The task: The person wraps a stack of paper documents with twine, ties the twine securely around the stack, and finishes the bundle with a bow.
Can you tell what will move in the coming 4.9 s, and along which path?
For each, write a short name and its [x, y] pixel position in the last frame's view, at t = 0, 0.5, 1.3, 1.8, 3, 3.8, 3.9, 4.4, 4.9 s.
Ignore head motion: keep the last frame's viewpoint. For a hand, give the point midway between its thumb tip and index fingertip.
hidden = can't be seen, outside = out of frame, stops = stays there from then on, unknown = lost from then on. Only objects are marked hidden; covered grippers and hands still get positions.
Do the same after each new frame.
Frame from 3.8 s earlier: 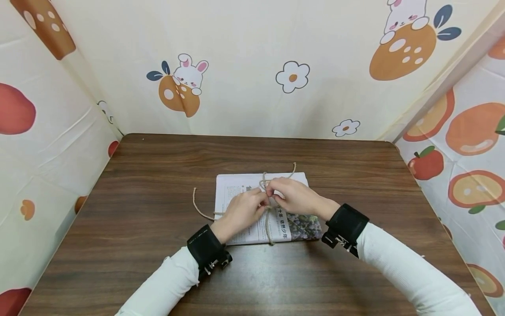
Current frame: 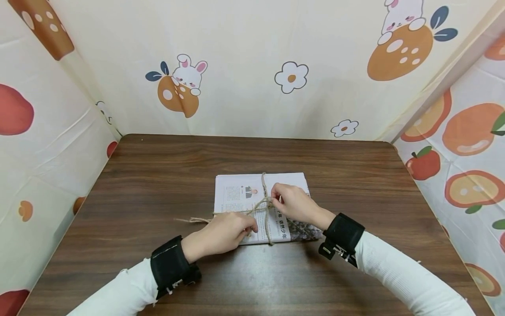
left hand: [252, 233] [257, 227] [262, 203] [265, 200] [259, 198] [257, 205] [257, 206] [256, 210] [252, 211]
right hand: [274, 201] [274, 202] [271, 202] [271, 202] [258, 226] [285, 208] [286, 207] [290, 207] [296, 210]

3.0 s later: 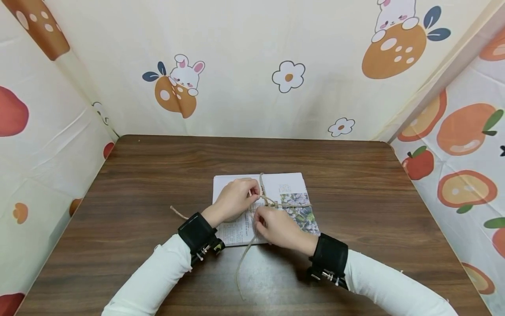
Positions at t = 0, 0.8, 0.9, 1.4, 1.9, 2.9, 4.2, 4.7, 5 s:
left hand: [258, 197] [256, 204] [256, 205] [254, 209] [251, 210] [260, 193] [268, 210] stops
right hand: [257, 225] [283, 207] [285, 206] [288, 205] [295, 209] [288, 210] [278, 213] [275, 209] [273, 208]

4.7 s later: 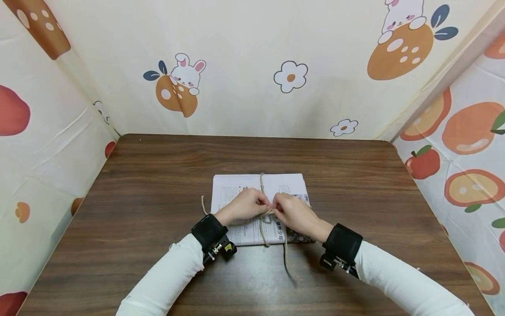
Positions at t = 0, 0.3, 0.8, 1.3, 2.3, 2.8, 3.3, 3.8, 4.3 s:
left hand: [270, 210] [270, 211] [270, 212] [269, 211] [258, 204] [242, 207] stops
right hand: [275, 210] [274, 209] [275, 207] [275, 209] [282, 207] [284, 204] [285, 204] [286, 200] [277, 205]

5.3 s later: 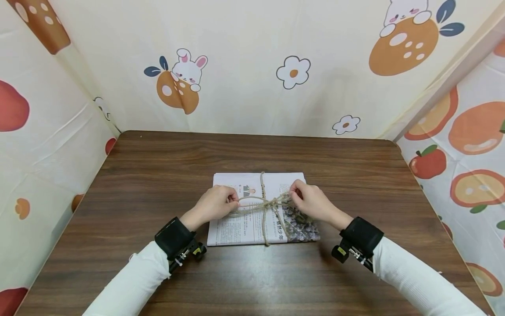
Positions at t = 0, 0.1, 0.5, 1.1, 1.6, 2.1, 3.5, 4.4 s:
left hand: [236, 206] [236, 207] [232, 208] [228, 208] [230, 207] [234, 201] [251, 197] [267, 199]
right hand: [292, 196] [294, 195] [298, 194] [301, 193] [294, 198] [288, 209] [294, 248] [290, 228]

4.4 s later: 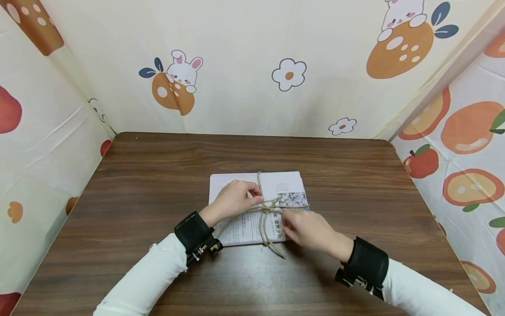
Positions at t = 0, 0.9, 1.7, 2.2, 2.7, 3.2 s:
left hand: [262, 200] [258, 203] [248, 206] [243, 206] [249, 197] [240, 193]
right hand: [286, 229] [289, 199] stops

